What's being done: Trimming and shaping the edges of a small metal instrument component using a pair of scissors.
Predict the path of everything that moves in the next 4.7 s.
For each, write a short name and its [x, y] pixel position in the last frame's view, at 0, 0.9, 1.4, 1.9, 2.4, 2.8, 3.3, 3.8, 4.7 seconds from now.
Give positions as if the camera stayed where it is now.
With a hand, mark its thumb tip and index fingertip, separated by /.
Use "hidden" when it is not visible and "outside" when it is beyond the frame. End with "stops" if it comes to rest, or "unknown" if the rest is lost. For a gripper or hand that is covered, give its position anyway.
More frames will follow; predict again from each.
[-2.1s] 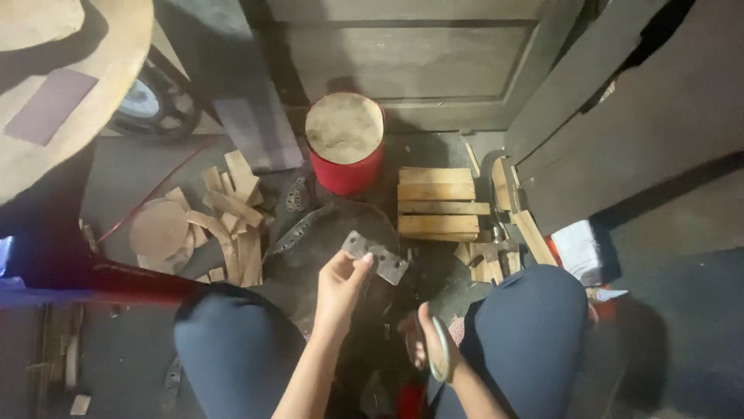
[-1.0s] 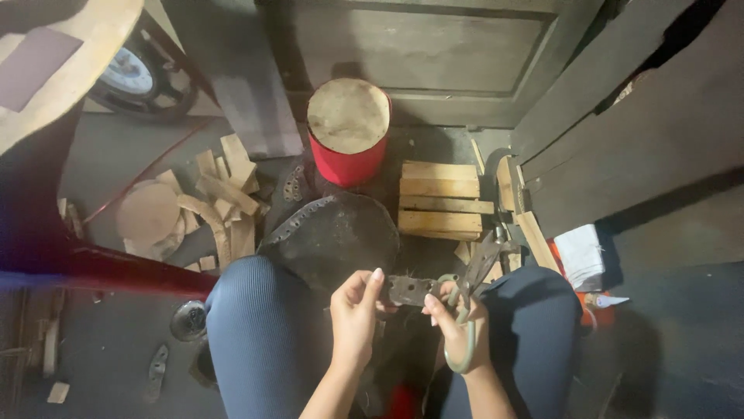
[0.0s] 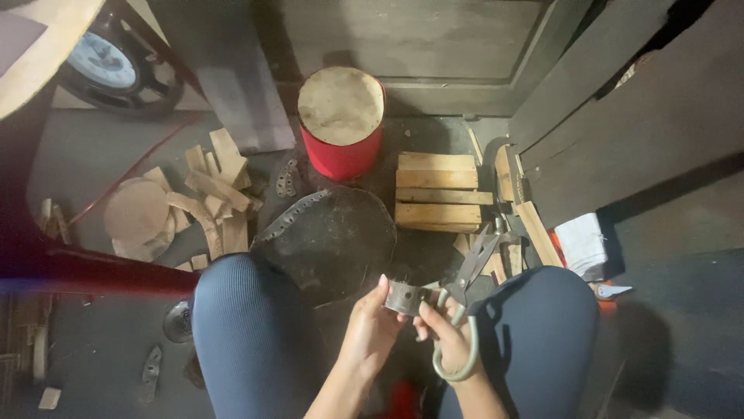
gray perforated metal strip: [408, 299] [356, 271] [366, 279] [370, 281] [370, 281] [364, 278] [374, 283] stops
scissors with pale green handles: [458, 293] [410, 320] [413, 323] [416, 323] [414, 323] [413, 322] [416, 323] stops
left hand: [386, 277]/[402, 302] [371, 271]/[369, 273] [383, 278]/[382, 285] [387, 280]/[391, 294] [387, 280]/[388, 294] [380, 278]/[381, 288] [390, 282]/[390, 309] [386, 279]/[383, 300] [389, 284]/[383, 321]
right hand: [420, 305]/[417, 298] [415, 330]/[384, 334] [417, 333]/[387, 331] [419, 331]/[400, 357] [413, 327]/[389, 310] [405, 325]/[400, 345] [413, 323]/[389, 307] [406, 321]/[401, 343] [407, 324]/[414, 348]

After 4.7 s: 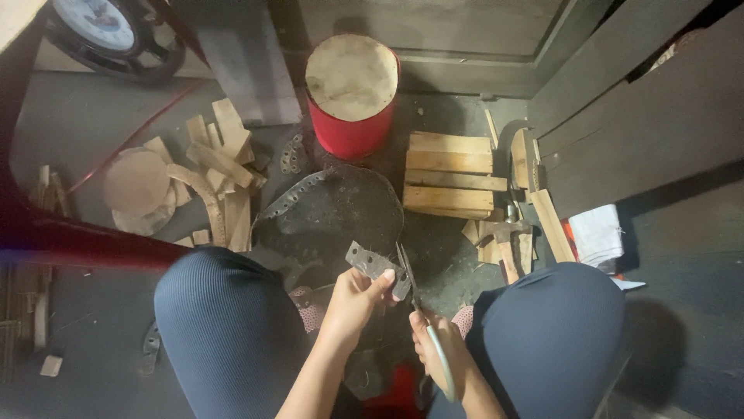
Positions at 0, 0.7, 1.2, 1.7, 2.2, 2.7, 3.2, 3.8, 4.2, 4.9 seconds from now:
gray perforated metal strip: [378, 267] [372, 272] [373, 277] [374, 272] [374, 273] [376, 278] [374, 278] [378, 279] [408, 307] [416, 307]
scissors with pale green handles: [421, 314] [417, 318] [418, 322] [418, 320] [417, 319] [419, 322] [418, 323] [439, 304] [457, 292] [459, 294]
left hand: [395, 269]/[388, 307] [387, 277]/[358, 296] [389, 283]/[381, 301] [388, 279]/[354, 292] [390, 278]/[380, 291] [393, 283]/[382, 298] [388, 283]/[376, 291] [391, 290]/[389, 293] [408, 336]/[401, 330] [413, 335]/[415, 321]
right hand: [412, 311]/[417, 335] [408, 321]/[416, 343] [416, 329]/[413, 344] [425, 328]/[398, 333] [431, 332]/[387, 337] [416, 333]/[396, 319] [417, 335]/[429, 350] [425, 304]/[423, 335] [428, 302]/[427, 313] [431, 300]/[433, 322]

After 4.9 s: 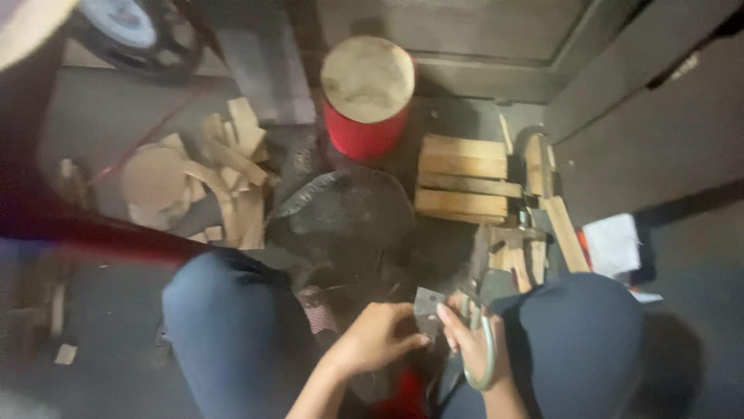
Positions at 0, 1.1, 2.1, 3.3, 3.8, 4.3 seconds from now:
gray perforated metal strip: [429, 313] [443, 307] [453, 323] [441, 330] [436, 311] [400, 279]
scissors with pale green handles: [473, 301] [497, 291] [508, 297] [499, 299] [480, 299] [429, 319]
left hand: [425, 341]/[427, 327] [431, 336]/[423, 330] [444, 352]/[438, 344] [440, 331]/[426, 339] [435, 307]/[427, 309] [395, 274]/[391, 282]
right hand: [444, 307]/[446, 328] [465, 293]/[460, 300] [470, 305]/[471, 303] [462, 308]/[458, 307] [450, 301]/[444, 312] [433, 329]/[407, 311]

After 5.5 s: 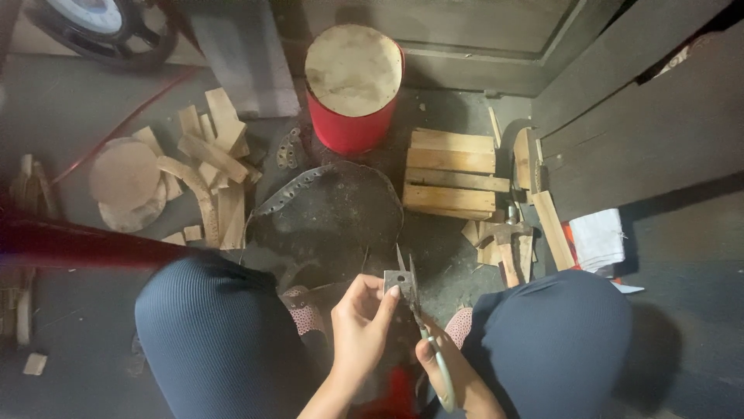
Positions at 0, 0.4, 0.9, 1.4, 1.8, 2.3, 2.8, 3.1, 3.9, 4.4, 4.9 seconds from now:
gray perforated metal strip: [400, 292] [399, 291] [390, 287] [399, 293] [399, 293] [400, 292] [406, 297] [402, 297] [397, 309] [394, 315] [389, 314]
scissors with pale green handles: [421, 326] [420, 325] [415, 327] [420, 327] [421, 327] [420, 322] [424, 323] [423, 326] [421, 334] [422, 337] [419, 341]
left hand: [394, 287]/[390, 297] [394, 286]/[391, 296] [384, 282]/[382, 292] [396, 290]/[390, 300] [395, 289]/[390, 298] [396, 289]/[392, 299] [403, 293]/[399, 303] [402, 295]/[397, 303] [396, 306]/[385, 314] [397, 316]/[390, 320] [388, 318]/[378, 322]
right hand: [422, 339]/[398, 294] [422, 337]/[401, 298] [417, 338]/[396, 292] [419, 340]/[397, 298] [419, 335]/[389, 328] [418, 329]/[397, 319] [422, 329]/[393, 328] [421, 332]/[398, 307] [422, 342]/[411, 354] [425, 350]/[420, 363] [422, 353]/[418, 365]

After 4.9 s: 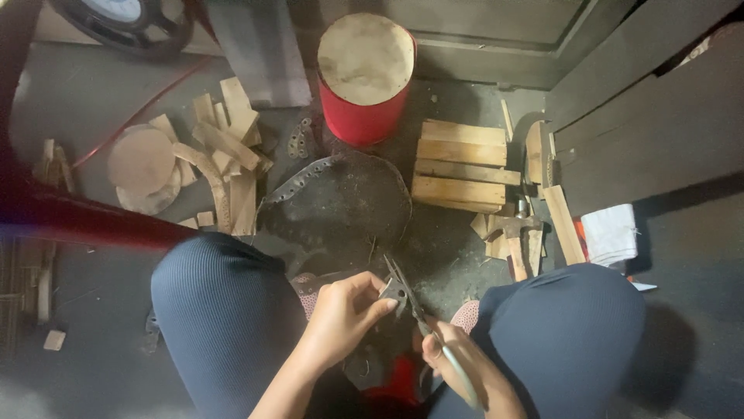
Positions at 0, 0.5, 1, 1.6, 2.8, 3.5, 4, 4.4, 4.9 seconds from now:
gray perforated metal strip: [395, 299] [391, 297] [388, 290] [410, 302] [400, 291] [401, 290] [395, 287] [394, 264] [380, 242]
scissors with pale green handles: [424, 327] [419, 324] [453, 298] [466, 295] [447, 306] [450, 304] [444, 303] [447, 297] [424, 312]
left hand: [394, 303]/[385, 307] [391, 303]/[382, 305] [389, 302]/[391, 290] [390, 288]/[389, 283] [384, 281]/[387, 306] [385, 276]/[385, 304] [379, 274]/[370, 304] [392, 275]/[389, 304] [382, 253]/[389, 276]
right hand: [427, 338]/[423, 352] [412, 326]/[428, 355] [435, 302]/[427, 324] [433, 305]/[438, 318] [418, 316]/[431, 333] [421, 310]/[432, 343] [416, 310]/[422, 334] [433, 299]/[415, 315] [428, 363]/[396, 352]

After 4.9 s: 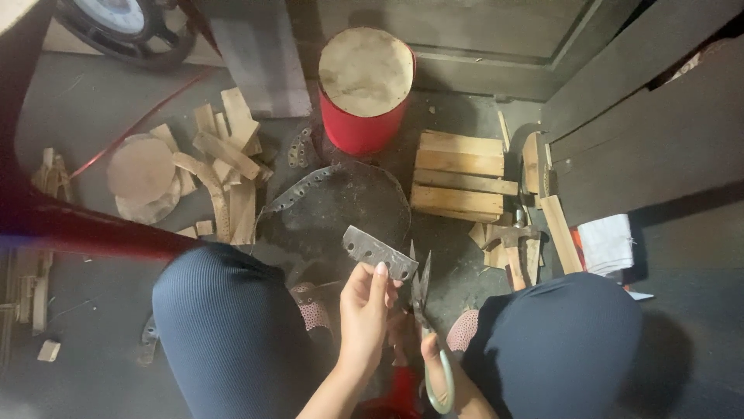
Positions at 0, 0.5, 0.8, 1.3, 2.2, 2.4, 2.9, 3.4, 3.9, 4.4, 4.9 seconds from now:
gray perforated metal strip: [380, 254] [390, 273] [393, 279] [395, 278] [396, 270] [391, 261] [393, 255] [392, 263] [394, 262] [393, 258] [395, 252]
scissors with pale green handles: [423, 322] [430, 321] [432, 318] [436, 318] [439, 320] [434, 321] [430, 321] [428, 322] [433, 321] [433, 325] [430, 330]
left hand: [382, 264]/[389, 287] [397, 279]/[402, 307] [404, 285]/[408, 316] [405, 285]/[417, 311] [403, 278]/[402, 307] [395, 271]/[391, 298] [403, 275]/[406, 303] [405, 277]/[415, 304] [408, 279]/[411, 305] [402, 275]/[395, 303] [404, 282]/[401, 307]
right hand: [428, 374]/[396, 363] [434, 333]/[391, 314] [436, 333]/[419, 340] [438, 325]/[396, 309] [442, 329]/[424, 347] [439, 333]/[421, 337] [431, 327]/[401, 299] [431, 329]/[408, 320] [434, 328]/[399, 304] [436, 337]/[421, 345] [427, 336]/[395, 308]

